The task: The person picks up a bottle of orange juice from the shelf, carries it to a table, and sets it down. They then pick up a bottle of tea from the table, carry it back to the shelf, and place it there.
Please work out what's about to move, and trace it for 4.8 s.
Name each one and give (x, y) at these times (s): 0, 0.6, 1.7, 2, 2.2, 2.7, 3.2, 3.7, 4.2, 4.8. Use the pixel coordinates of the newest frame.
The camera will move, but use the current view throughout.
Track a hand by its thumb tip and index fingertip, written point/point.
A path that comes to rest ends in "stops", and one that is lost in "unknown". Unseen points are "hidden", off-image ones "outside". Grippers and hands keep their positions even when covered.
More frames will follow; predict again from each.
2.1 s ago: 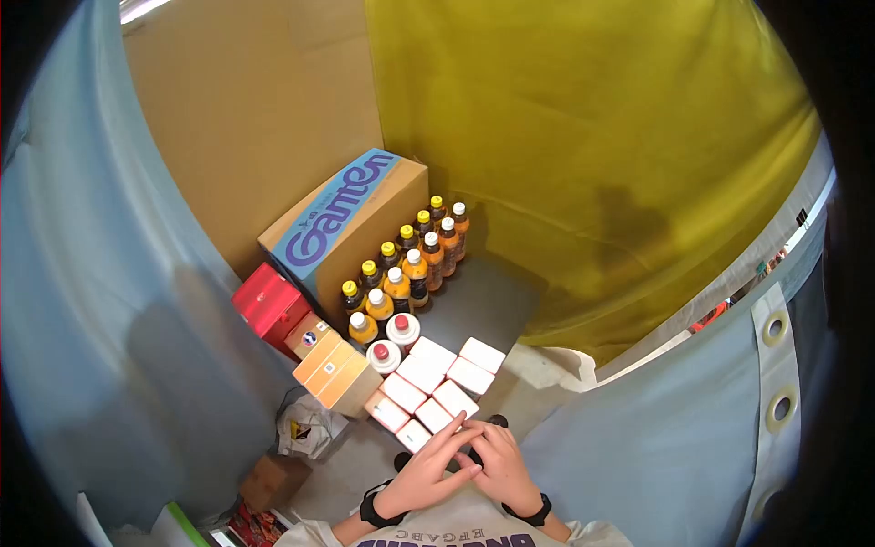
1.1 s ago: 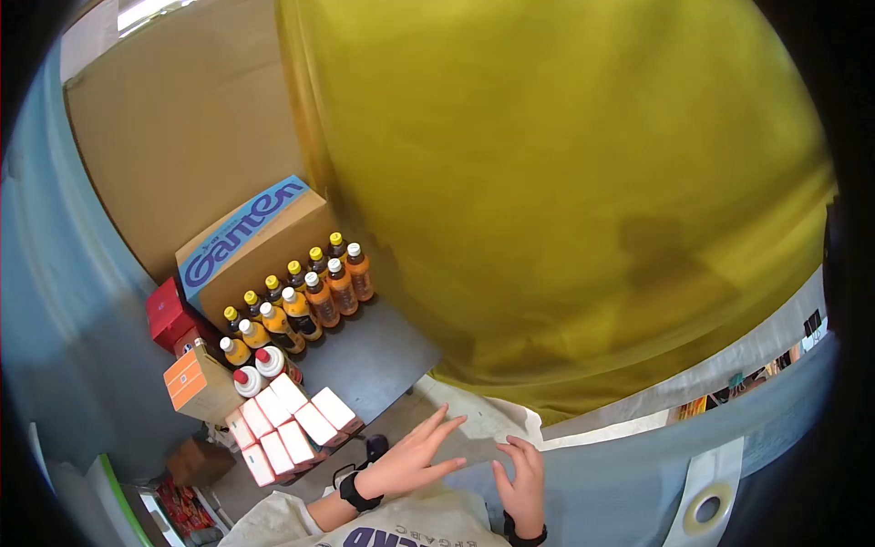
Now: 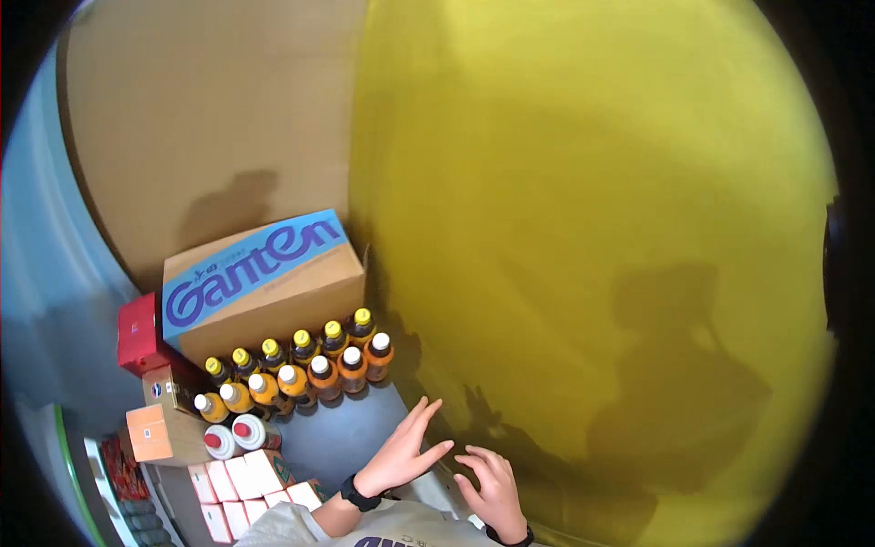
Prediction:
white-capped amber tea bottle: (379, 358) (379, 358) (405, 448) (432, 459) (428, 461) (391, 540) outside outside outside outside
left hand: (448, 442)/(435, 399) (388, 401)/(368, 387) (427, 456)/(389, 449) (453, 476)/(419, 464) (452, 482)/(416, 472) outside outside outside unknown
right hand: (457, 475)/(461, 456) (387, 372)/(394, 330) (432, 456)/(408, 428) (442, 475)/(420, 458) (444, 477)/(422, 462) outside/(379, 541) outside outside unknown

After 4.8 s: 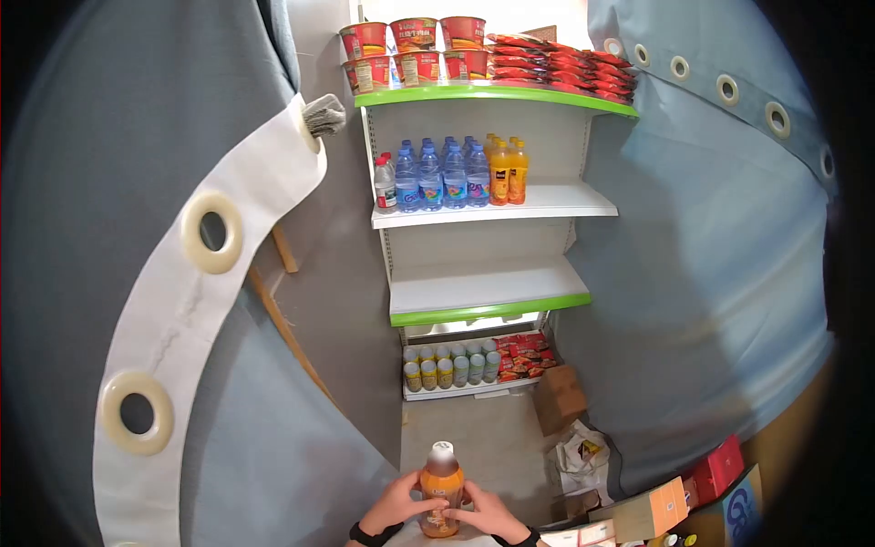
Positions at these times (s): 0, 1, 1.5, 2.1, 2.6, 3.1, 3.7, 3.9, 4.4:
white-capped amber tea bottle: (440, 492) (496, 389) (479, 356) (471, 328) (524, 262) (553, 191) (537, 172) (538, 172) (528, 167)
left hand: (444, 498)/(436, 470) (498, 399)/(499, 380) (483, 368)/(487, 349) (478, 335)/(467, 332) (528, 272)/(519, 255) (551, 201)/(535, 183) (548, 198)/(528, 183) (547, 197)/(529, 187) (542, 191)/(529, 189)
right hand: (443, 509)/(456, 488) (488, 412)/(508, 403) (474, 380)/(494, 376) (471, 348)/(486, 347) (522, 285)/(531, 271) (549, 203)/(557, 183) (537, 180)/(543, 170) (541, 189)/(547, 178) (529, 189)/(534, 184)

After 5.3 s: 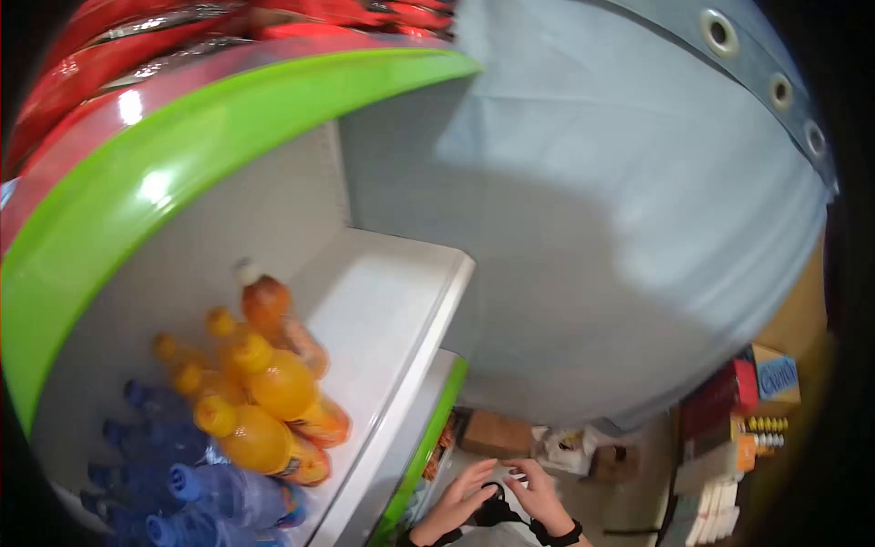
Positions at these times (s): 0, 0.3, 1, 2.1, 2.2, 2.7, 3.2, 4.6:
row of white and red cartons: (716, 513) (716, 513) (716, 513) (716, 513) (716, 513) (704, 530) stops
left hand: (492, 484)/(491, 456) (530, 502)/(532, 485) outside/(660, 544) (705, 525)/(690, 517) (704, 520)/(684, 518) (695, 525)/(683, 534) (697, 522)/(686, 529) (706, 529)/(696, 534)
right hand: (504, 476)/(506, 461) (539, 498)/(546, 478) outside/(693, 545) unknown

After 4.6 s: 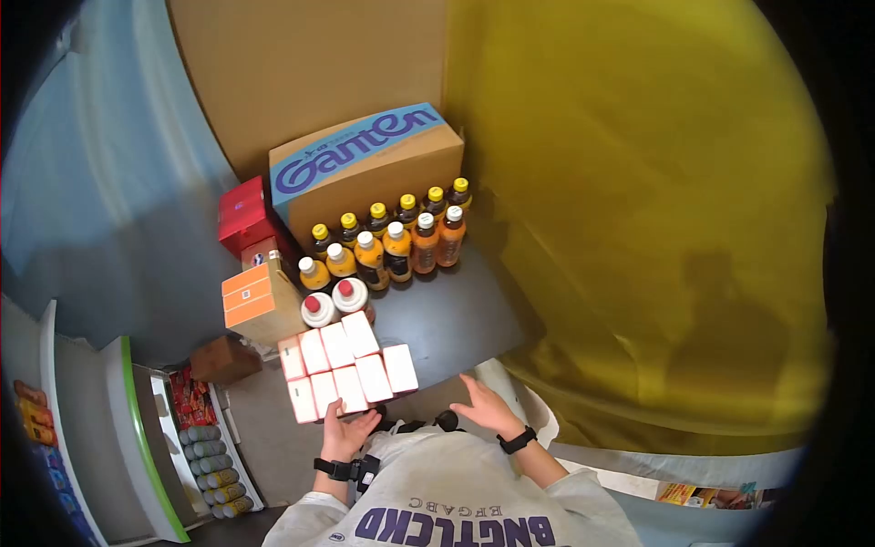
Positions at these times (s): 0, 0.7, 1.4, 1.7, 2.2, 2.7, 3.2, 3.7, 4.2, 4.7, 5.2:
white-capped amber tea bottle: (451, 238) (451, 238) (451, 238) (451, 238) (455, 240) (505, 312) (520, 335) (487, 414) (400, 535) outside outside
left hand: (335, 394)/(353, 396) (399, 380)/(412, 380) (461, 270)/(468, 275) (453, 258)/(460, 262) (463, 271)/(462, 269) (511, 319)/(492, 309) (532, 345)/(503, 332) (505, 427)/(459, 421) outside outside outside
right hand: (452, 403)/(464, 371) (496, 406)/(504, 386) (514, 289)/(516, 273) (472, 250)/(475, 221) (455, 244)/(452, 220) (514, 315)/(495, 292) (530, 344)/(508, 319) (515, 431)/(469, 407) outside/(398, 536) outside outside

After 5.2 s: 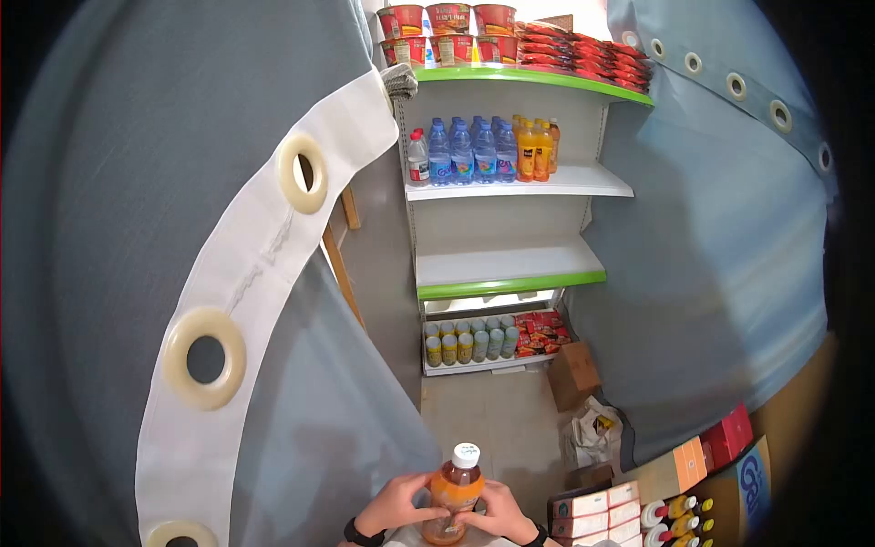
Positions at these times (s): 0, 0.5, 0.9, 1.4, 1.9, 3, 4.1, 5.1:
white-capped amber tea bottle: (454, 496) (487, 430) (518, 414) (538, 342) (532, 297) (532, 237) (567, 160) (555, 151)
left hand: (450, 509)/(444, 472) (484, 445)/(472, 417) (521, 420)/(511, 402) (536, 340)/(532, 329) (524, 297)/(526, 290) (530, 239)/(523, 238) (572, 178)/(558, 160) (575, 177)/(554, 162)
right hand: (451, 515)/(456, 489) (491, 448)/(491, 426) (516, 429)/(526, 413) (538, 352)/(546, 343) (530, 306)/(541, 304) (534, 240)/(535, 235) (569, 171)/(574, 159) (561, 170)/(562, 163)

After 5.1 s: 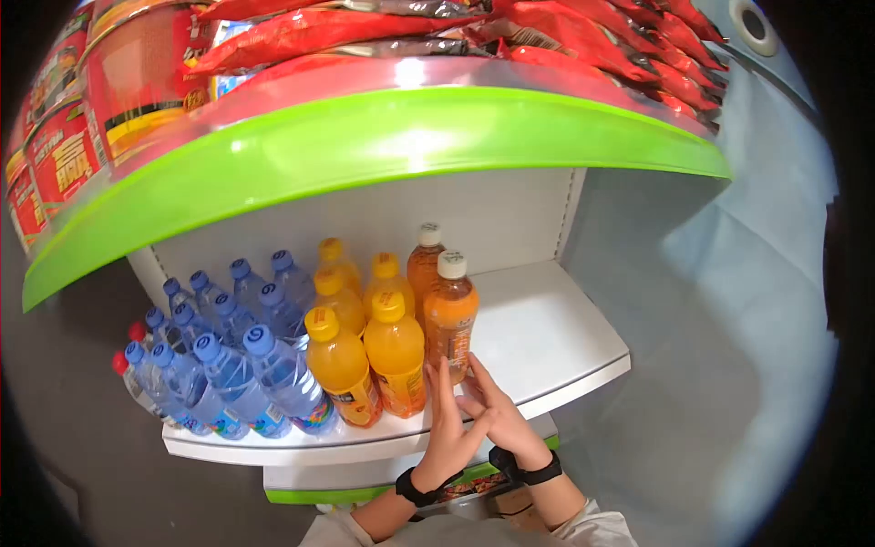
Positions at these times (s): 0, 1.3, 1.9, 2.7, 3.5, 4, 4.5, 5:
left hand: (495, 408)/(442, 358) outside unknown
right hand: (455, 395)/(469, 349) outside outside unknown

